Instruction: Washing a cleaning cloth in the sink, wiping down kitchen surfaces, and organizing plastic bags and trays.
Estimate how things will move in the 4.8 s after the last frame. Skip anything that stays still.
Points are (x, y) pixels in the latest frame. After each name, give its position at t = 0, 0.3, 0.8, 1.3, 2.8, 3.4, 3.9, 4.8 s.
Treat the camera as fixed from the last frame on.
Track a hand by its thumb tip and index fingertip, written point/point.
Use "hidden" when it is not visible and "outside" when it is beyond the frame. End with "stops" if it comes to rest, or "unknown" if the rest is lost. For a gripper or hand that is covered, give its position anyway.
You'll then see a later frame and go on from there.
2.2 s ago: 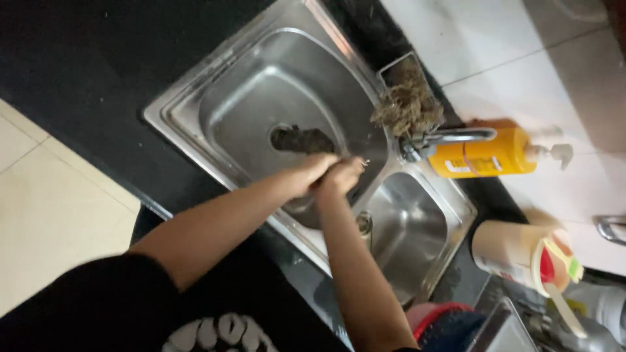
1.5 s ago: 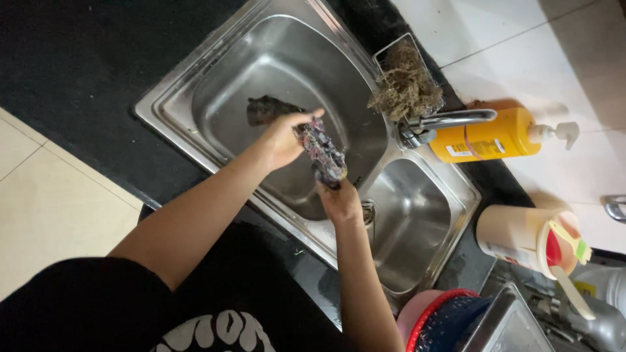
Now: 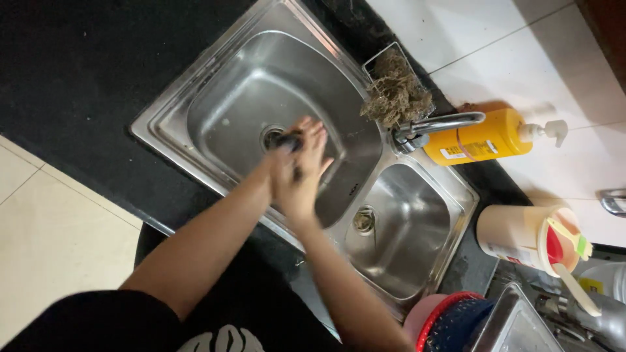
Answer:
dark patterned cleaning cloth: (290, 145) (300, 149) (324, 154) (292, 155) (301, 140) (313, 124) (304, 146) (322, 166)
left hand: (314, 138)/(325, 135) (299, 144)/(312, 139) (316, 145)/(328, 146) (275, 148)/(284, 152) (302, 119)/(332, 138) (329, 137)/(345, 141) (310, 142)/(325, 139) (321, 157)/(332, 163)
right hand: (285, 157)/(299, 145) (316, 140)/(312, 125) (345, 130)/(336, 136) (326, 146)/(314, 159) (323, 149)/(329, 147) (323, 127)/(334, 108) (307, 146)/(323, 127) (352, 141)/(352, 145)

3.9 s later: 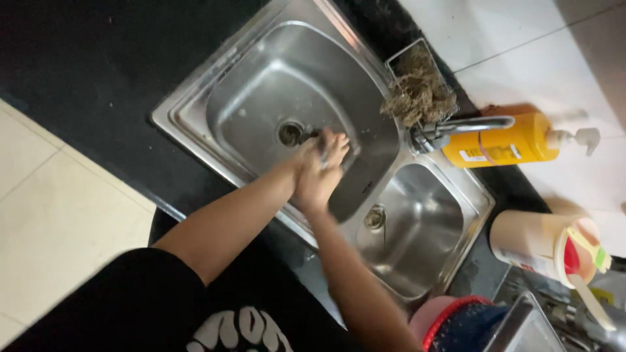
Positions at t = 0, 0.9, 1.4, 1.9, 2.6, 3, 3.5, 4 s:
dark patterned cleaning cloth: (319, 144) (336, 164) (330, 188) (328, 157) (308, 157) (304, 146) (330, 151) (321, 145)
left hand: (324, 139)/(339, 137) (335, 156)/(346, 162) (344, 170)/(342, 181) (327, 134)/(346, 145) (321, 136)/(331, 142) (305, 137)/(315, 131) (319, 140)/(325, 125) (321, 147)/(326, 143)
right hand: (323, 145)/(339, 126) (368, 141)/(368, 144) (356, 151)/(327, 147) (297, 169)/(301, 152) (310, 150)/(316, 142) (307, 146)/(323, 133) (365, 152)/(338, 151) (338, 142)/(325, 157)

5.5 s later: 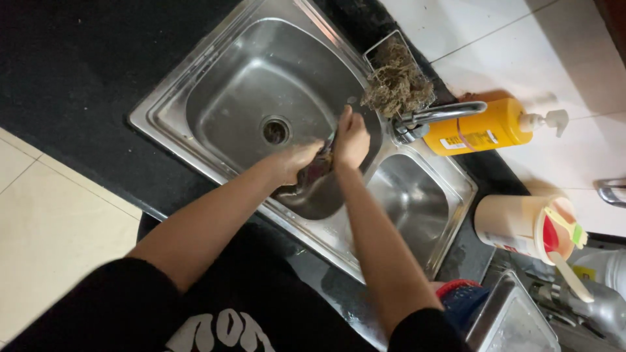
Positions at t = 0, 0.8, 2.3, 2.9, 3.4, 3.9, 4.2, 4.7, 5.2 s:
dark patterned cleaning cloth: (320, 165) (303, 130) (361, 114) (319, 138) (310, 124) (352, 143) (324, 148) (305, 129) (296, 118)
left hand: (324, 140)/(336, 155) (311, 106)/(319, 123) (362, 128)/(360, 123) (332, 121)/(328, 114) (313, 99)/(308, 94) (344, 121)/(338, 120) (343, 112)/(337, 125) (310, 102)/(334, 122) (325, 116)/(333, 122)
right hand: (347, 110)/(344, 127) (317, 127)/(317, 127) (406, 132)/(407, 132) (338, 122)/(344, 118) (332, 97)/(324, 99) (368, 115)/(355, 118) (344, 112)/(332, 116) (303, 128)/(316, 126) (338, 103)/(334, 106)

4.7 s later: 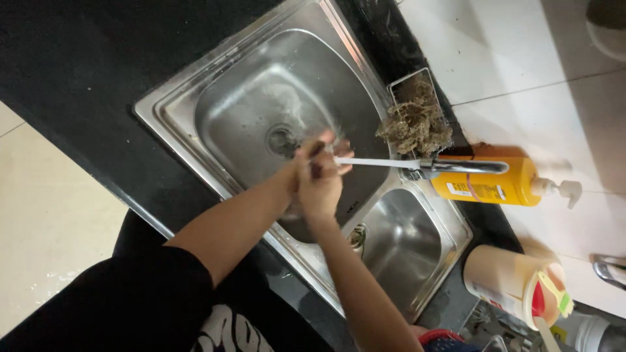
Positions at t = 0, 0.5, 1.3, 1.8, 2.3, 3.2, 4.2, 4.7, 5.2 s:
dark patterned cleaning cloth: (316, 156) (307, 141) (317, 143) (312, 154) (332, 153) (304, 137) (332, 144) (301, 131) (309, 142)
left hand: (326, 131)/(346, 154) (337, 145)/(344, 153) (300, 120)/(324, 143) (326, 140)/(338, 143) (332, 169)/(323, 168) (339, 145)/(353, 149) (339, 147)/(347, 147) (311, 133)/(313, 114) (301, 132)/(307, 132)
right hand: (314, 156)/(326, 155) (353, 134)/(347, 136) (318, 150)/(332, 141) (322, 146)/(329, 137) (353, 155)/(342, 160) (345, 171)/(359, 160) (369, 144)/(363, 142) (324, 156)/(325, 157) (325, 161)/(324, 141)

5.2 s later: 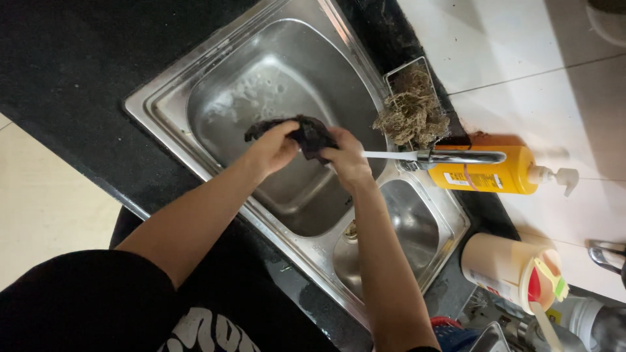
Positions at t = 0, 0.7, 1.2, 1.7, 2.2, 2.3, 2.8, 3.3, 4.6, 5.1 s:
dark patterned cleaning cloth: (304, 133) (307, 139) (314, 137) (307, 149) (299, 134) (300, 142) (293, 131) (306, 142) (327, 131) (321, 137)
left hand: (295, 123)/(302, 122) (296, 150)/(296, 142) (303, 134)/(315, 136) (306, 130)/(326, 158) (328, 137)/(342, 143) (326, 138)/(342, 142) (328, 141)/(339, 146) (299, 118)/(334, 142) (329, 157)/(324, 158) (311, 127)/(321, 151)
right hand: (321, 152)/(319, 132) (335, 132)/(337, 130) (324, 125)/(332, 113) (303, 153)/(310, 155) (330, 134)/(343, 136) (349, 128)/(351, 137) (322, 138)/(324, 139) (312, 151)/(324, 146) (360, 129)/(347, 130) (343, 126)/(334, 133)

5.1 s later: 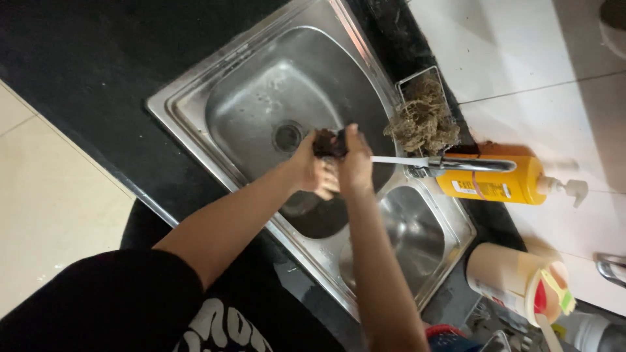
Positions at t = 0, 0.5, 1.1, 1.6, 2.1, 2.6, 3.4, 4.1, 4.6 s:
dark patterned cleaning cloth: (331, 144) (307, 139) (325, 148) (322, 160) (332, 158) (343, 169) (300, 186) (345, 195) (357, 189)
left hand: (321, 133)/(329, 157) (350, 141)/(361, 145) (359, 148)/(370, 162) (339, 137)/(345, 150) (359, 148)/(355, 161) (344, 150)/(346, 159) (312, 163)/(315, 178) (354, 201)/(364, 212) (367, 207)/(356, 204)
right hand: (353, 133)/(344, 140) (361, 154)/(359, 143) (370, 152)/(377, 149) (310, 175)/(319, 163) (394, 184)/(396, 179) (422, 178)/(419, 179) (308, 207)/(302, 193) (364, 180)/(336, 148) (337, 157)/(331, 138)

